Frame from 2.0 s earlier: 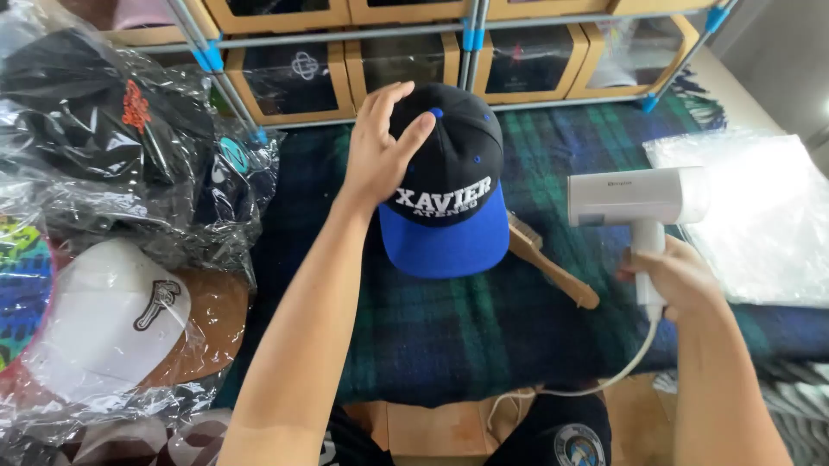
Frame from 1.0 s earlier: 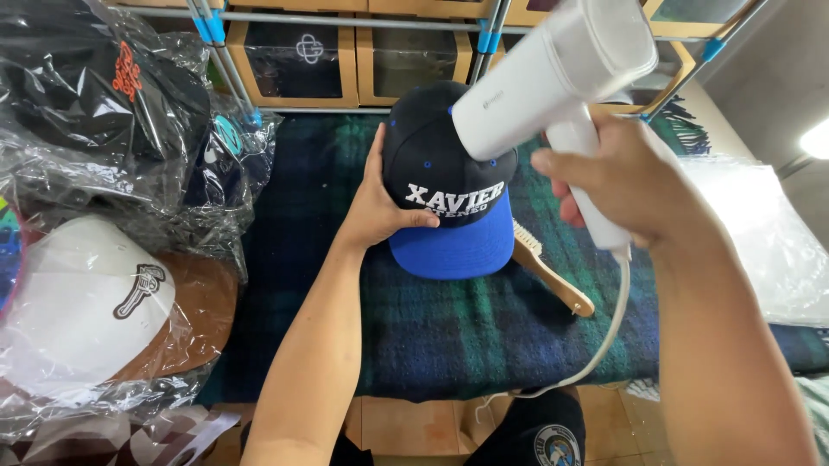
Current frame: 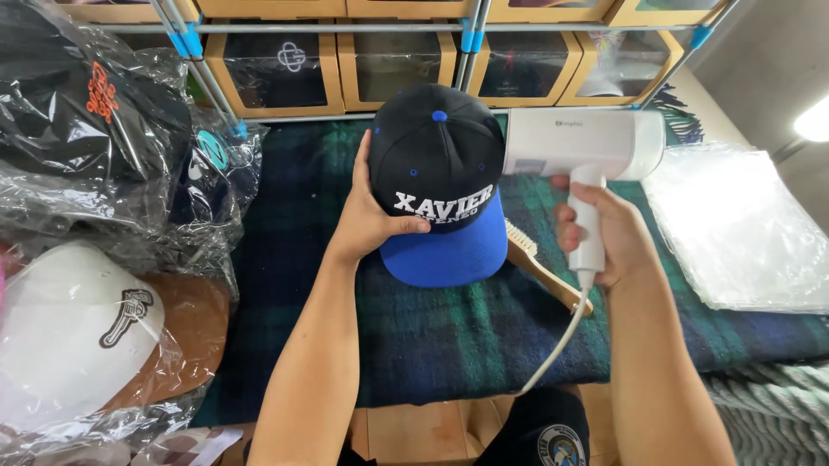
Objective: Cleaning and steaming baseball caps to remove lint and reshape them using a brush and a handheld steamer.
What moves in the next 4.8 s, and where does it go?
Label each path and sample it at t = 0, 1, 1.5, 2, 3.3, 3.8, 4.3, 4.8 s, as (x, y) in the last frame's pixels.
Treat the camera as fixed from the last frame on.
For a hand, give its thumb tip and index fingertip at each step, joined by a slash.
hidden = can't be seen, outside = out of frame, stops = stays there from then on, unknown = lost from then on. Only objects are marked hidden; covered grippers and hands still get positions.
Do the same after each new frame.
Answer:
white handheld steamer: (586, 158) (567, 67) (511, 28) (566, 90) (571, 180) (557, 177) (571, 228) (447, 250)
left hand: (441, 232)/(371, 125) (426, 232)/(364, 133) (425, 228)/(364, 132) (349, 181)/(368, 132) (356, 181)/(365, 129) (354, 178)/(365, 130) (322, 167)/(367, 133) (313, 166)/(372, 133)
right hand: (573, 187)/(554, 186) (568, 118)/(556, 111) (521, 45)/(534, 27) (570, 122)/(556, 126) (522, 230)/(523, 240) (518, 231)/(524, 248) (555, 269)/(567, 288) (440, 313)/(468, 273)

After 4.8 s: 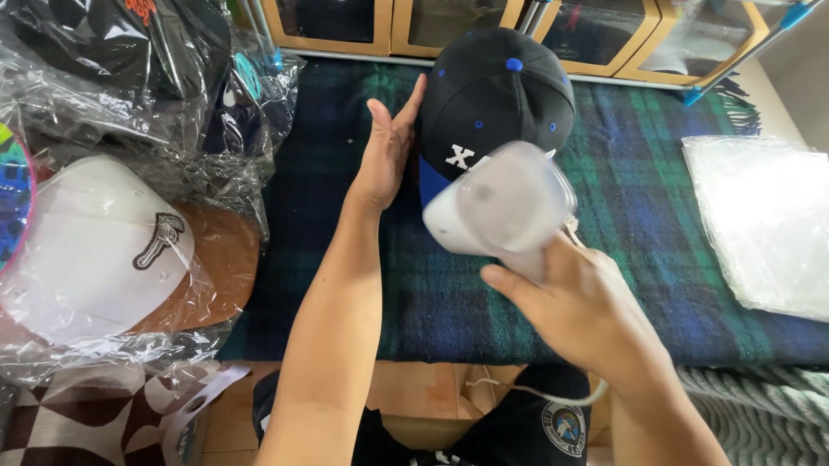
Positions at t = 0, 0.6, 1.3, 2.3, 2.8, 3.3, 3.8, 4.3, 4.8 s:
white handheld steamer: (503, 210) (622, 214) (441, 243) (426, 1) outside outside (641, 25) (624, 129) (628, 133)
left hand: (369, 103)/(429, 77) (372, 106)/(431, 82) (339, 103)/(413, 78) (313, 112)/(401, 80) (310, 105)/(405, 78) (321, 107)/(410, 85) (339, 106)/(414, 86) stops
right hand: (489, 272)/(518, 236) (604, 260)/(619, 257) (477, 295)/(504, 264) (417, 4)/outside unknown

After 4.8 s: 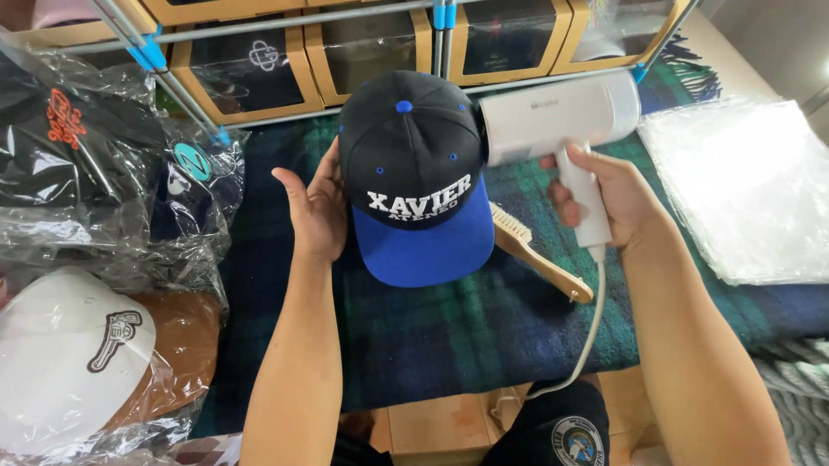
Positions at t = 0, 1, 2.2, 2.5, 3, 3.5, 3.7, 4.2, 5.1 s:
white handheld steamer: (565, 129) (570, 164) (529, 246) (533, 240) (398, 267) (533, 226) (459, 273) (571, 168) (584, 155)
wooden bristle brush: (539, 258) (539, 258) (539, 258) (539, 258) (539, 258) (539, 258) (539, 258) (539, 258) (516, 234)
left hand: (270, 177)/(346, 135) (417, 233)/(329, 125) (341, 178)/(339, 134) (330, 178)/(340, 136) (311, 177)/(339, 134) (309, 175)/(339, 134) (306, 177)/(340, 134) (310, 178)/(343, 132) (323, 181)/(347, 132)
right hand: (569, 145)/(546, 163) (557, 200)/(545, 201) (530, 284)/(541, 292) (534, 274)/(548, 284) (412, 313)/(451, 295) (536, 264)/(551, 261) (473, 317)/(486, 302) (578, 200)/(578, 204) (513, 250)/(536, 234)

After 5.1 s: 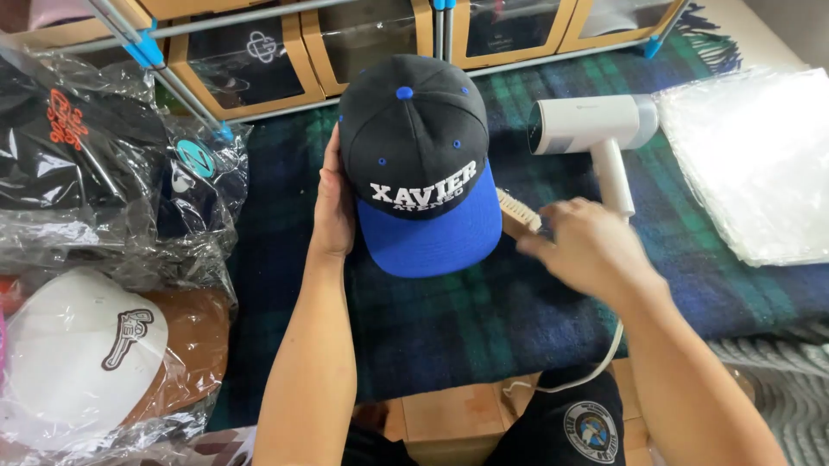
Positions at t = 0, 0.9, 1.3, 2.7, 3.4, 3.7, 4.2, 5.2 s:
wooden bristle brush: (523, 220) (488, 237) (426, 242) (520, 195) (509, 140) (473, 92) (462, 54) (527, 167)
left hand: (321, 173)/(345, 120) (321, 170)/(344, 118) (280, 166)/(346, 119) (272, 166)/(347, 120) (274, 167)/(347, 120) (283, 165)/(347, 123) (348, 190)/(347, 126) (390, 227)/(345, 144)
right hand: (521, 237)/(545, 219) (488, 228)/(497, 225) (444, 247)/(442, 244) (550, 203)/(539, 209) (530, 145)/(532, 148) (502, 87)/(510, 93) (479, 40)/(488, 57) (501, 183)/(505, 164)

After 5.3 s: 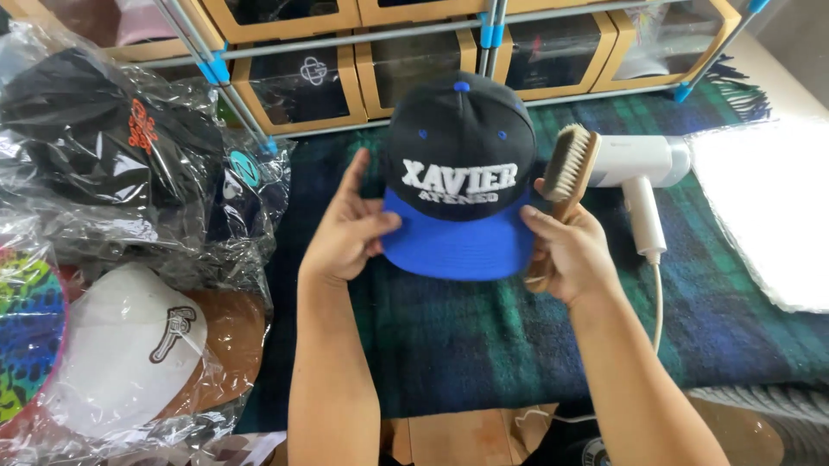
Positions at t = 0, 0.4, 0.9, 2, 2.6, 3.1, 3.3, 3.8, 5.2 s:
black and blue Xavier baseball cap: (460, 176) (437, 152) (438, 159) (435, 162) (433, 160) (438, 164) (439, 164) (433, 161) (434, 159)
wooden bristle brush: (562, 194) (541, 208) (564, 174) (564, 173) (577, 141) (534, 130) stops
left hand: (398, 222)/(363, 154) (356, 177)/(318, 164) (391, 190)/(346, 148) (389, 193)/(344, 149) (369, 175)/(332, 158) (488, 242)/(465, 243) (480, 224)/(475, 227) (423, 256)/(418, 263) (456, 257)/(451, 265)
right hand: (523, 214)/(534, 190) (522, 216)/(523, 213) (570, 178)/(577, 149) (573, 190)/(584, 149) (571, 150)/(595, 123) (530, 146)/(517, 130) stops

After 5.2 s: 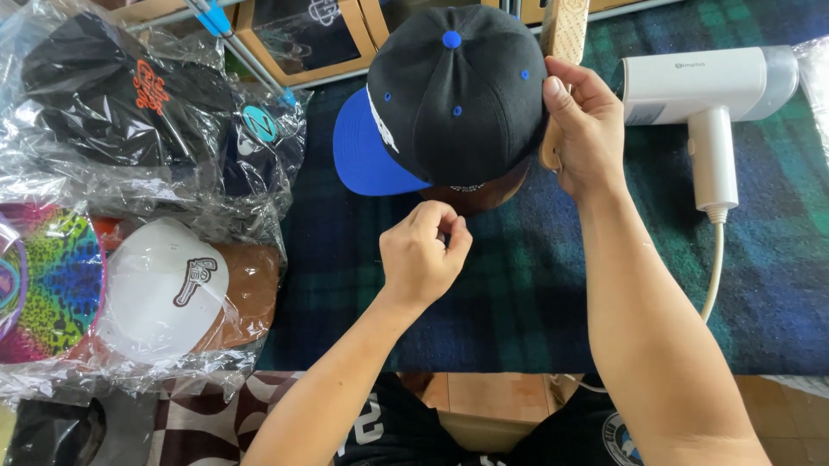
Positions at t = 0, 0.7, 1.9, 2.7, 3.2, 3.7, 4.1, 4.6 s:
black and blue Xavier baseball cap: (443, 104) (443, 103) (443, 105) (441, 98) (447, 106) (455, 106) (448, 92) (461, 79)
wooden bristle brush: (565, 54) (566, 59) (585, 56) (481, 170) (579, 30) outside (553, 79) (578, 22)
left hand: (457, 219)/(451, 228) (465, 194)/(463, 210) (273, 206)/(225, 148) (353, 139)/(326, 110) (364, 145)/(335, 113) (384, 177)/(348, 116) (351, 123)/(335, 126) (371, 86)/(363, 61)
right hand: (546, 81)/(547, 62) (547, 82)/(550, 65) (564, 92)/(618, 40) (465, 190)/(502, 180) outside/(624, 37) outside (529, 99)/(570, 98) (560, 7)/(557, 42)

